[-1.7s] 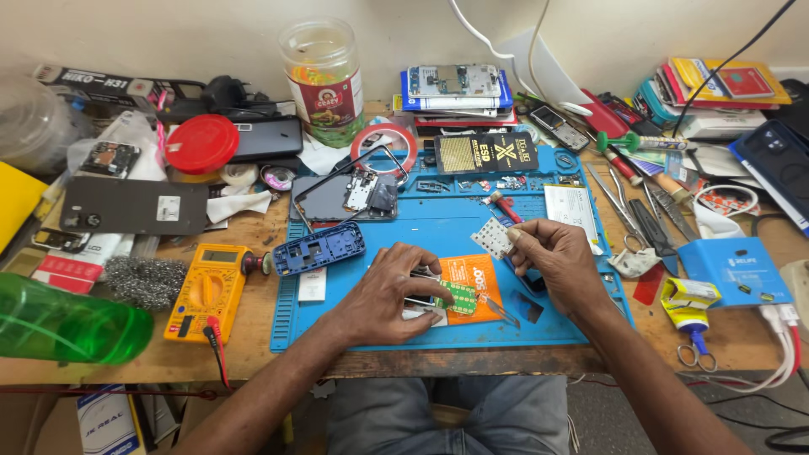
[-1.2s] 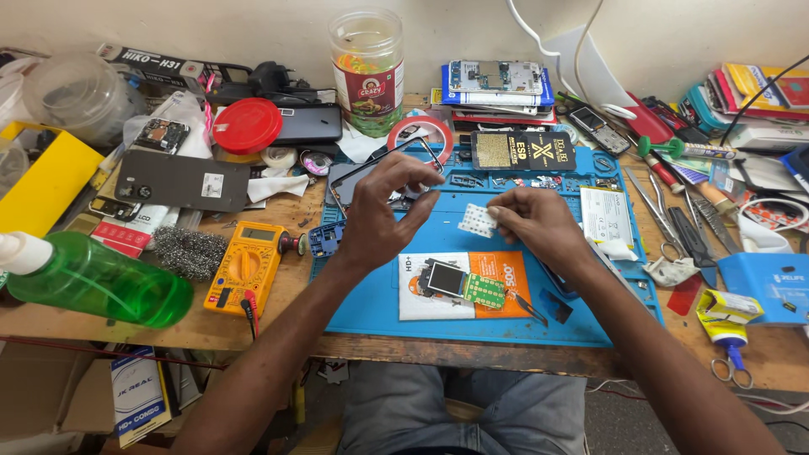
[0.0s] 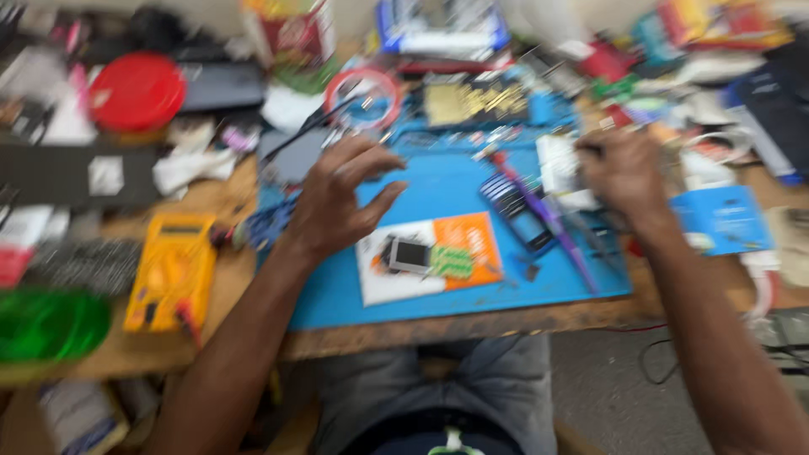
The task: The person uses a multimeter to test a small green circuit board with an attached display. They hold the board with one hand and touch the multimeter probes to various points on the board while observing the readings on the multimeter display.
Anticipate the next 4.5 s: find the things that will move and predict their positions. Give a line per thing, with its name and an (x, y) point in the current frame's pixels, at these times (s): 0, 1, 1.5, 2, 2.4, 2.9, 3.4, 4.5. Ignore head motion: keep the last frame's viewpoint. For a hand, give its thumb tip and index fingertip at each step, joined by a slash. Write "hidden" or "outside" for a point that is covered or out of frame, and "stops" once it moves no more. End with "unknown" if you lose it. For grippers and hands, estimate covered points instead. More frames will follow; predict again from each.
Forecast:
green circuit board with display: (430, 259) (437, 253) (439, 253) (437, 251) (436, 251) (437, 249) (436, 246) (446, 257)
purple toothbrush: (556, 234) (556, 234) (556, 234) (556, 234) (556, 234) (556, 234) (556, 234) (556, 217)
left hand: (404, 187)/(397, 169) (416, 272)/(443, 230) (418, 268)/(449, 223) (408, 244)/(451, 203) (419, 216)/(428, 210) (420, 216)/(426, 210) (422, 213)/(424, 209) (436, 282)/(432, 233)
right hand: (582, 154)/(575, 144) (496, 299)/(519, 256) (465, 297)/(492, 249) (457, 312)/(486, 258) (453, 309)/(479, 266) (451, 306)/(477, 263) (453, 302)/(476, 261) (569, 241)/(571, 216)

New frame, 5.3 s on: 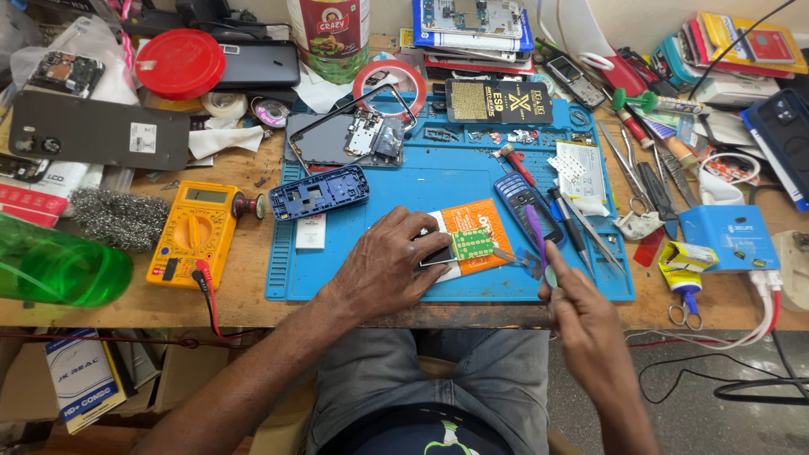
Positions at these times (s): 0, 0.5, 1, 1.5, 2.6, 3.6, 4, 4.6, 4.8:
purple toothbrush: (541, 253) (466, 243) (470, 255) (472, 262) (472, 242) (536, 260) (522, 252) (485, 257) (489, 263)
left hand: (446, 272)/(447, 240) (445, 271)/(443, 247) (444, 270)/(445, 249) (443, 270)/(444, 249) (440, 270)/(441, 247) (442, 270)/(443, 244) (470, 269)/(459, 238) stops
right hand: (548, 291)/(543, 245) (499, 304)/(475, 246) (506, 317)/(479, 263) (505, 317)/(478, 262) (504, 305)/(481, 252) (537, 295)/(551, 243) (537, 286)/(532, 247) (518, 305)/(494, 249) (519, 307)/(494, 240)

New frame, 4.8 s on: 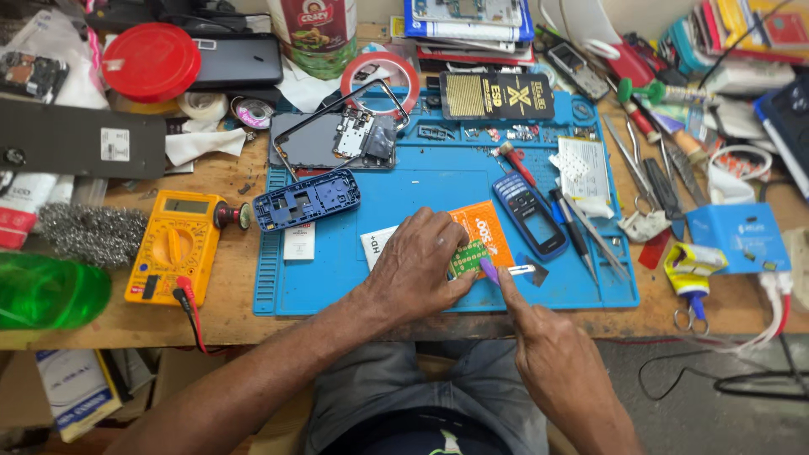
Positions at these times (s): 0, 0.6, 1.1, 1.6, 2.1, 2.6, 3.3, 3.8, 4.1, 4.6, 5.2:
green circuit board with display: (463, 259) (463, 261) (462, 260) (455, 261) (456, 259) (452, 256) (433, 255) (434, 251) (435, 249) (436, 249) (451, 239)
purple toothbrush: (492, 272) (494, 259) (495, 264) (480, 269) (461, 273) (561, 243) (612, 282) stops
left hand: (473, 277)/(458, 246) (472, 277)/(457, 248) (471, 277)/(458, 245) (450, 281)/(449, 245) (446, 283)/(451, 244) (448, 277)/(452, 235) (422, 242)/(426, 203) (419, 240)/(426, 203) (424, 243)/(430, 205) (412, 278)/(412, 224) (411, 234)/(397, 185)
right hand: (524, 316)/(497, 247) (519, 300)/(494, 237) (529, 304)/(503, 247) (504, 312)/(476, 261) (500, 309)/(472, 253) (571, 263)/(571, 233) (522, 285)/(521, 274) (492, 284)/(502, 278) (553, 191)/(562, 197) (530, 205)/(529, 185) (472, 270)/(492, 230)

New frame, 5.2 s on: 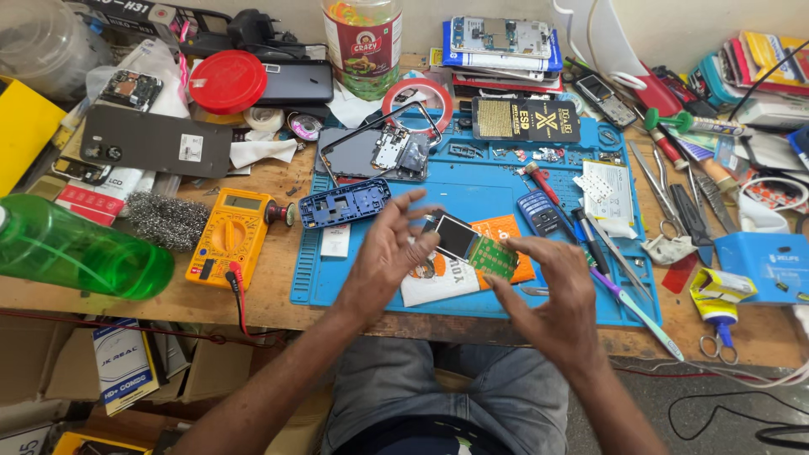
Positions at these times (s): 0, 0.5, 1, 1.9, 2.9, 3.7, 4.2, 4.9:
green circuit board with display: (473, 248) (481, 219) (483, 192) (478, 191) (486, 159) (472, 141) stops
left hand: (435, 239)/(426, 196) (466, 216)/(474, 203) (474, 158)/(477, 167) (465, 165)/(471, 165) (471, 178)/(475, 175) (460, 164)/(463, 162) stops
right hand: (492, 280)/(513, 242) (516, 205)/(515, 186) (499, 167)/(498, 147) (492, 177)/(485, 189) (498, 180)/(489, 186) (492, 190)/(483, 193) (489, 193)/(483, 197) (489, 196)/(484, 200)

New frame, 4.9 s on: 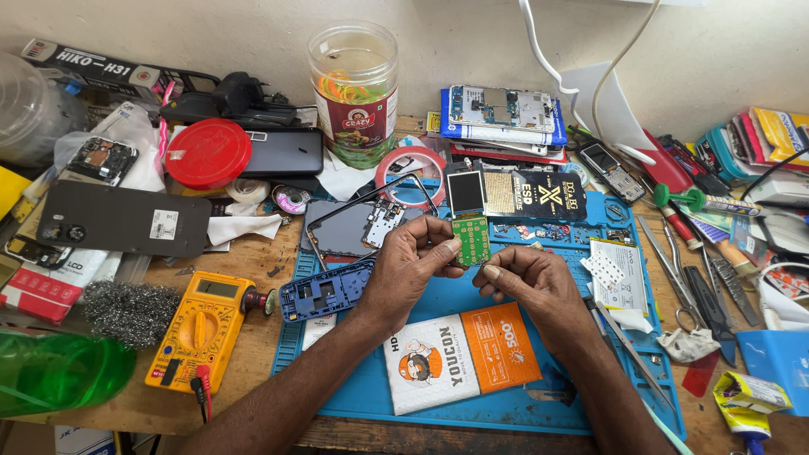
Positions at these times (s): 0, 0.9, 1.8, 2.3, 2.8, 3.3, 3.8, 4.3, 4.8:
green circuit board with display: (469, 216) (468, 215) (471, 222) (476, 224) (477, 228) (480, 230) (488, 246) stops
left hand: (457, 242)/(460, 239) (456, 243)/(457, 239) (459, 248)/(460, 245) (462, 251)/(462, 248) (462, 253)/(464, 250) (464, 251)/(468, 250) (472, 260)/(472, 263) stops

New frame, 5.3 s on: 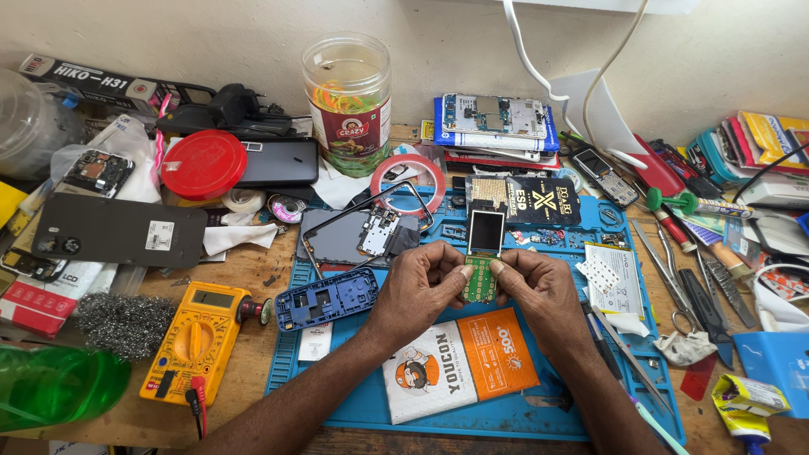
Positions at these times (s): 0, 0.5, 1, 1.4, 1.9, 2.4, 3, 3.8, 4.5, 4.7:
green circuit board with display: (483, 255) (484, 250) (450, 352) (447, 351) (455, 356) (457, 360) stops
purple toothbrush: (640, 406) (640, 406) (640, 406) (639, 408) (631, 372) (457, 355) (469, 361) (485, 372) (468, 359) (466, 358)
left hand: (469, 270)/(468, 274) (460, 254)/(460, 261) (457, 263)/(444, 247) (428, 388)/(439, 317) (439, 387)/(443, 328) (445, 392)/(444, 337) (445, 392)/(444, 343) (459, 394)/(461, 335) (460, 391)/(457, 325) (460, 390)/(457, 326)
right hand: (494, 271)/(485, 274) (496, 266)/(485, 267) (481, 321)/(473, 306) (635, 375)/(642, 350) (634, 399)/(628, 361) (508, 401)/(470, 343) (514, 407)/(478, 349) (524, 415)/(492, 362) (514, 418)/(479, 358) (511, 420)/(476, 359)

